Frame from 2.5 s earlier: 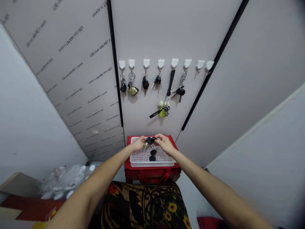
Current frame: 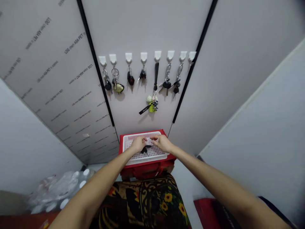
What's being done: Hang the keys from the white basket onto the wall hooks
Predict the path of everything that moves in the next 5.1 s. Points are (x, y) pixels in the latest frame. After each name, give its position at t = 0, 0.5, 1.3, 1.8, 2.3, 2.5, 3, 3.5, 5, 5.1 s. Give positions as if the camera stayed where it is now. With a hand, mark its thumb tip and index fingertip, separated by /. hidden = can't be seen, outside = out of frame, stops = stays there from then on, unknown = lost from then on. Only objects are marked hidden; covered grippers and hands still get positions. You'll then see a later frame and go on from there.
black keys with short metal clasp: (108, 83) (108, 83) (108, 83) (108, 83) (108, 83) (108, 83) (108, 83) (107, 80) (101, 57) (105, 56)
black oval-headed key bunch: (131, 80) (131, 80) (131, 80) (131, 80) (131, 80) (131, 80) (131, 80) (127, 78) (131, 123) (136, 130)
black keys on small ring: (145, 148) (167, 130) (192, 72) (187, 74) stops
left hand: (143, 144)/(146, 143) (171, 124)/(169, 121) (192, 83)/(192, 73) (183, 90)/(182, 82) (147, 112)/(141, 96) (141, 98)/(124, 72) (111, 91)/(106, 80) (117, 85)/(110, 80) (99, 55)/(101, 61) (102, 54)/(104, 60)
right hand: (152, 142)/(147, 140) (170, 126)/(166, 126) (198, 62)/(194, 66) (193, 67)/(191, 70) (156, 109)/(157, 94) (146, 94)/(159, 64) (127, 83)/(128, 78) (123, 74)/(127, 75) (133, 117)/(129, 116) (137, 124)/(133, 124)

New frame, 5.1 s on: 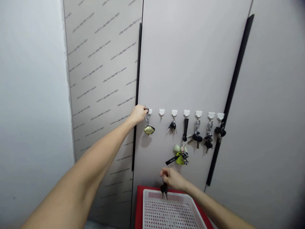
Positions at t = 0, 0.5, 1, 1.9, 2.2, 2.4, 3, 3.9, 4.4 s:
black keys with short metal clasp: (145, 110) (146, 108) (147, 103) (148, 102) (148, 101) (148, 101) (144, 106) (166, 206) hidden
key ring with gold oval charm: (149, 129) (149, 129) (149, 129) (150, 124) (147, 124) (146, 124) (148, 128) (171, 218) (171, 210)
black oval-headed key bunch: (164, 188) (164, 208) (166, 211) (165, 211) (165, 211) (165, 211) (165, 211) hidden hidden
left hand: (147, 111)/(145, 114) (147, 108)/(145, 111) (150, 105)/(148, 107) (150, 106)/(148, 105) (149, 105)/(148, 106) (149, 106)/(147, 106) (146, 110)/(145, 109) (167, 204)/(168, 202) (168, 175)/(165, 169)
right hand: (166, 179)/(161, 177) (168, 202)/(161, 201) (173, 206)/(165, 203) (151, 108)/(149, 108) (149, 111)/(149, 112) (149, 112)/(151, 112) (149, 115)/(150, 118) (178, 210)/(174, 215) (184, 157)/(182, 158)

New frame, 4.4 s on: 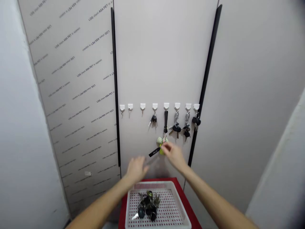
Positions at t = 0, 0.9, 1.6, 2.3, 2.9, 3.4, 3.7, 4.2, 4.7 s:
bunch of small black-headed keys: (153, 120) (156, 147) (149, 186) hidden hidden hidden hidden hidden hidden
green charm keychain with black strap: (163, 144) (166, 177) (158, 197) stops
splayed black keys on silver clip: (176, 127) (176, 127) (176, 127) (181, 118) (176, 139) (157, 190) (157, 194) hidden hidden
black key bunch on silver clip: (187, 129) (187, 129) (187, 129) (191, 125) (183, 147) (165, 195) hidden hidden hidden
black keys on small ring: (196, 121) (196, 121) (196, 121) (196, 121) (196, 121) (196, 121) (197, 121) (204, 109) (168, 187)
left hand: (148, 167)/(147, 161) (158, 149)/(157, 149) (150, 188)/(150, 184) (186, 121)/(184, 123) (177, 135)/(177, 137) (159, 187)/(161, 189) (156, 194)/(158, 189) (148, 206)/(151, 200) (142, 199)/(144, 194)
right hand: (162, 148)/(161, 149) (167, 152)/(165, 156) (180, 152)/(175, 148) (193, 115)/(192, 117) (182, 138)/(180, 141) (169, 187)/(165, 188) (195, 125)/(199, 122) (201, 113)/(203, 112) (169, 189)/(169, 187)

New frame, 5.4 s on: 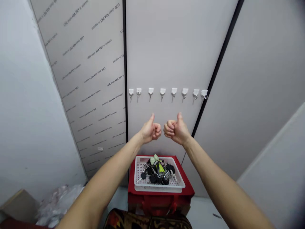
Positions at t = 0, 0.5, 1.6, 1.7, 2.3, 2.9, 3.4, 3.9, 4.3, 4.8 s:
black key bunch on silver clip: hidden hidden hidden hidden hidden hidden hidden hidden (166, 172) (171, 167)
black keys on small ring: (170, 168) (170, 168) (170, 166) (170, 159) (166, 149) (194, 122) (207, 101) (202, 108) stops
left hand: (153, 117)/(157, 133) (151, 126)/(153, 143) (156, 170)/(157, 168) (157, 167)/(158, 164) (163, 147)/(165, 149) (195, 116)/(194, 118) (193, 117)/(193, 116) (171, 141)/(172, 141) (160, 174)/(163, 173) (173, 161)/(176, 163)
right hand: (177, 115)/(172, 131) (164, 125)/(162, 140) (171, 164)/(171, 166) (172, 160)/(170, 161) (171, 148)/(169, 148) (199, 119)/(198, 118) (211, 99)/(212, 98) (206, 112)/(204, 109) (170, 176)/(166, 173) (174, 156)/(175, 157)

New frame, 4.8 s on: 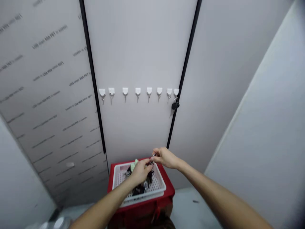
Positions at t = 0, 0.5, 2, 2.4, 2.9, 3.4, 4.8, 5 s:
green charm keychain with black strap: (135, 165) (135, 165) (135, 165) (141, 175) (141, 162) (141, 159) (160, 130) (157, 131)
black key bunch on silver clip: (151, 170) (166, 111) stops
left hand: (152, 164)/(155, 164) (166, 114)/(165, 110) (137, 174)/(140, 170) (141, 168)/(143, 158) (143, 148)/(145, 147) (146, 138)/(145, 137) (157, 151)/(158, 151) (142, 141)/(153, 146)
right hand: (152, 159)/(154, 159) (169, 101)/(170, 100) (148, 177)/(148, 173) (144, 163)/(144, 161) (144, 143)/(144, 144) (145, 143)/(141, 150) (165, 118)/(169, 118) (164, 120)/(168, 120)

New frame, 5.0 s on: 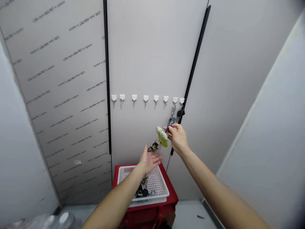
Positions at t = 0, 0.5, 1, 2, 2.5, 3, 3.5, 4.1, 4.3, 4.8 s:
bunch of small black-headed keys: hidden hidden hidden hidden (136, 175) (141, 165) (156, 107) (154, 111) stops
green charm keychain with black strap: (162, 136) (156, 157) (168, 143) (161, 133) stops
left hand: (147, 146)/(157, 151) (162, 139)/(161, 146) (168, 129)/(169, 129) (145, 149)/(146, 147) (132, 175)/(134, 170) (138, 165)/(140, 162) (152, 109)/(153, 107) (145, 133)/(147, 128) (136, 169)/(140, 165) (129, 187)/(131, 184)
right hand: (169, 127)/(173, 127) (162, 137)/(160, 134) (167, 118)/(166, 117) (167, 111)/(166, 107) (137, 172)/(138, 175) (142, 159)/(141, 161) (158, 103)/(157, 105) (158, 117)/(157, 114) (148, 160)/(145, 158) (137, 187)/(132, 184)

